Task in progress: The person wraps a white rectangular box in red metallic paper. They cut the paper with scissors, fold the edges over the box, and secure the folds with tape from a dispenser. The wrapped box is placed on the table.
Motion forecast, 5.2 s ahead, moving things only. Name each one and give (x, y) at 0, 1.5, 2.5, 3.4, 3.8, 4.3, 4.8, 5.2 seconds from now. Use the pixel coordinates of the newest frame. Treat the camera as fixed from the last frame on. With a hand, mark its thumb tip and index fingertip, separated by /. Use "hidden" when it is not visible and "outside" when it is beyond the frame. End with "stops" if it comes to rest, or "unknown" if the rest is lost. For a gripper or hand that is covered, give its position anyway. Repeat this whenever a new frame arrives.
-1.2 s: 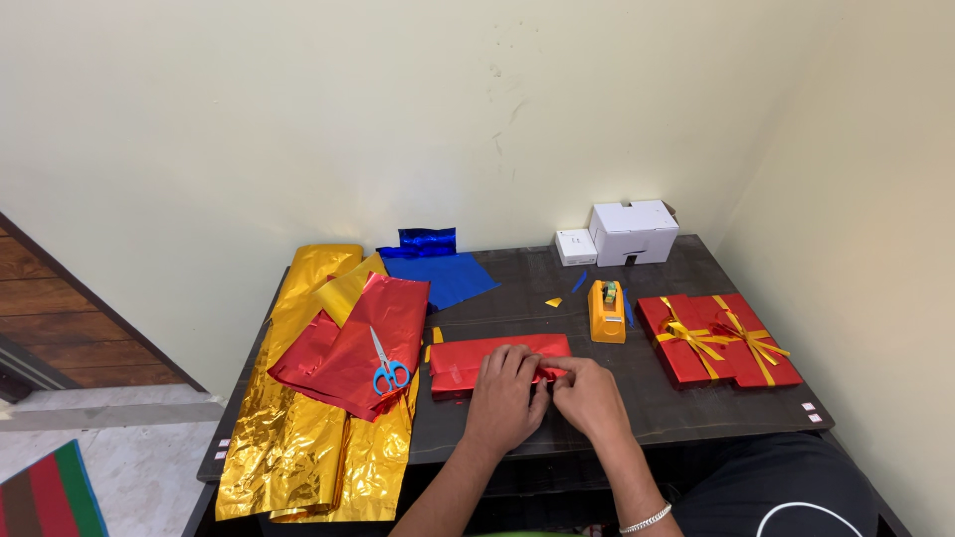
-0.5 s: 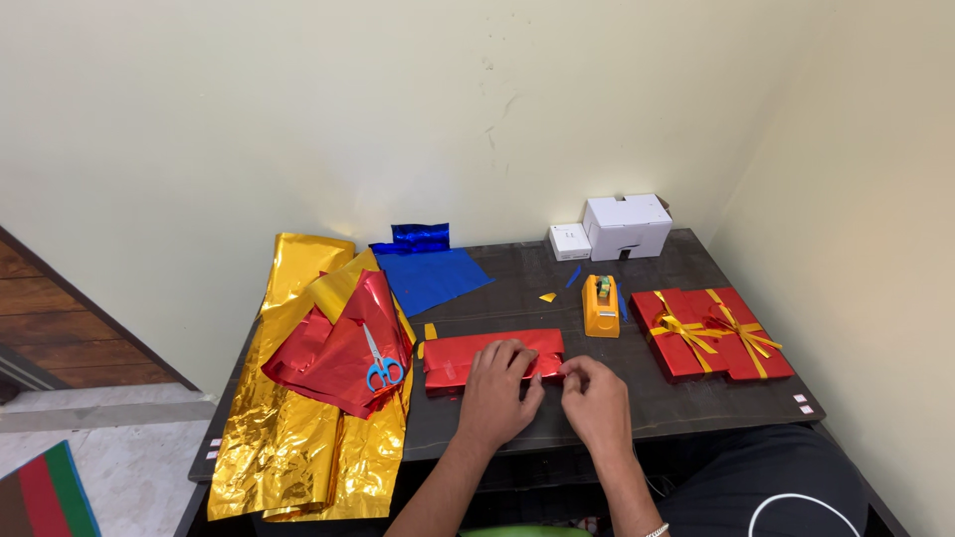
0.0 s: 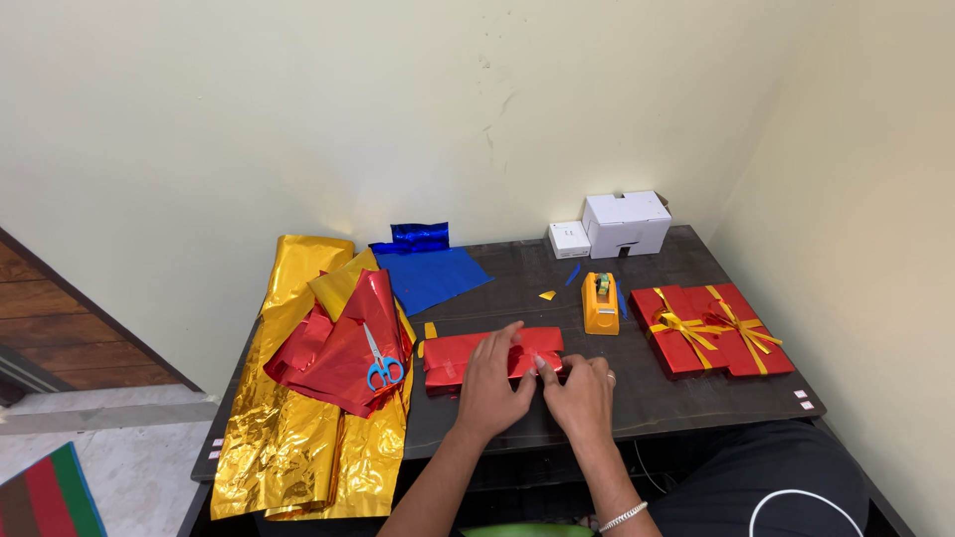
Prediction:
box wrapped in red metallic paper: (494, 358) (497, 353) (515, 339) (492, 333) (476, 325) (472, 318) stops
left hand: (528, 374)/(519, 325) (502, 320)/(490, 311) (465, 296)/(438, 277) (491, 339)/(500, 342) (484, 341)/(468, 330) (476, 333)/(462, 323) stops
right hand: (539, 363)/(563, 365) (518, 335)/(520, 303) (551, 317)/(559, 305) (535, 339)/(532, 348) (495, 349)/(497, 343) (401, 382)/(398, 374) (398, 381)/(401, 366) (398, 397)/(392, 368)

